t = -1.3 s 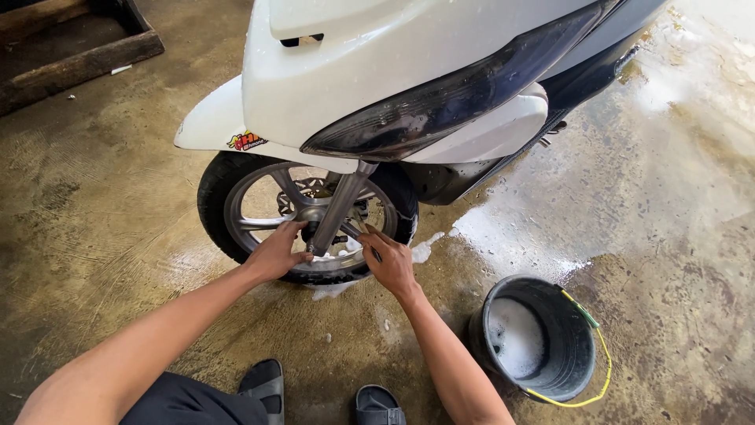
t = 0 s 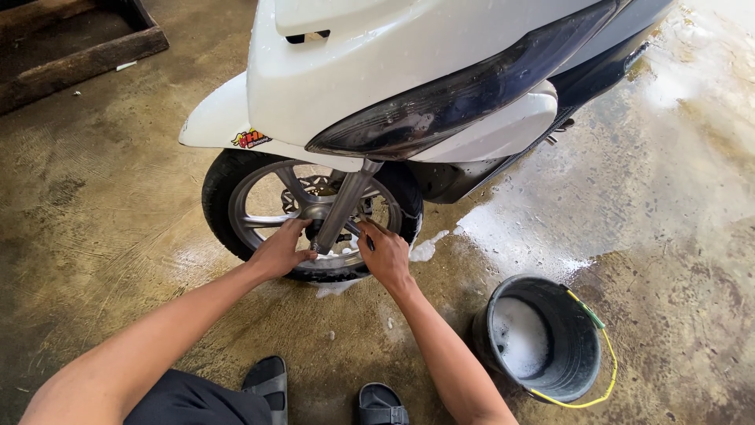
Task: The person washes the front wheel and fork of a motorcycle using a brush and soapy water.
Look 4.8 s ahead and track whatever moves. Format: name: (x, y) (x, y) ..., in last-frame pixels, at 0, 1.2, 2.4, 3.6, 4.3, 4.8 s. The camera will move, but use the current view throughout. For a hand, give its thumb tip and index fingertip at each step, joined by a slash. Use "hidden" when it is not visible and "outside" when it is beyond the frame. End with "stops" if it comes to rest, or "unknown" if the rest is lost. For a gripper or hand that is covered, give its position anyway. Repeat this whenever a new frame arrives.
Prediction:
small black-handled brush: (363, 234) (368, 233) (373, 220) (376, 219) (383, 216) (382, 221)
right hand: (363, 233)/(357, 224) (368, 234)/(361, 225) (378, 228)/(367, 218) (382, 224)/(368, 216) (388, 226)/(377, 218) (387, 230)/(378, 226)

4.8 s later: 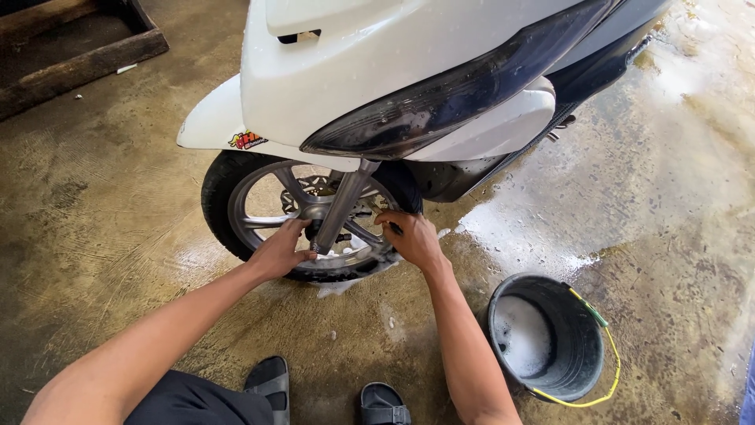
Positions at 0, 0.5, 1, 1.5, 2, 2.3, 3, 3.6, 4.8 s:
right hand: (387, 228)/(378, 224) (384, 227)/(375, 221) (381, 228)/(370, 219) (381, 228)/(370, 220) (380, 228)/(370, 221) (378, 227)/(370, 223) (377, 229)/(366, 221) (376, 222)/(365, 215) (377, 228)/(367, 222)

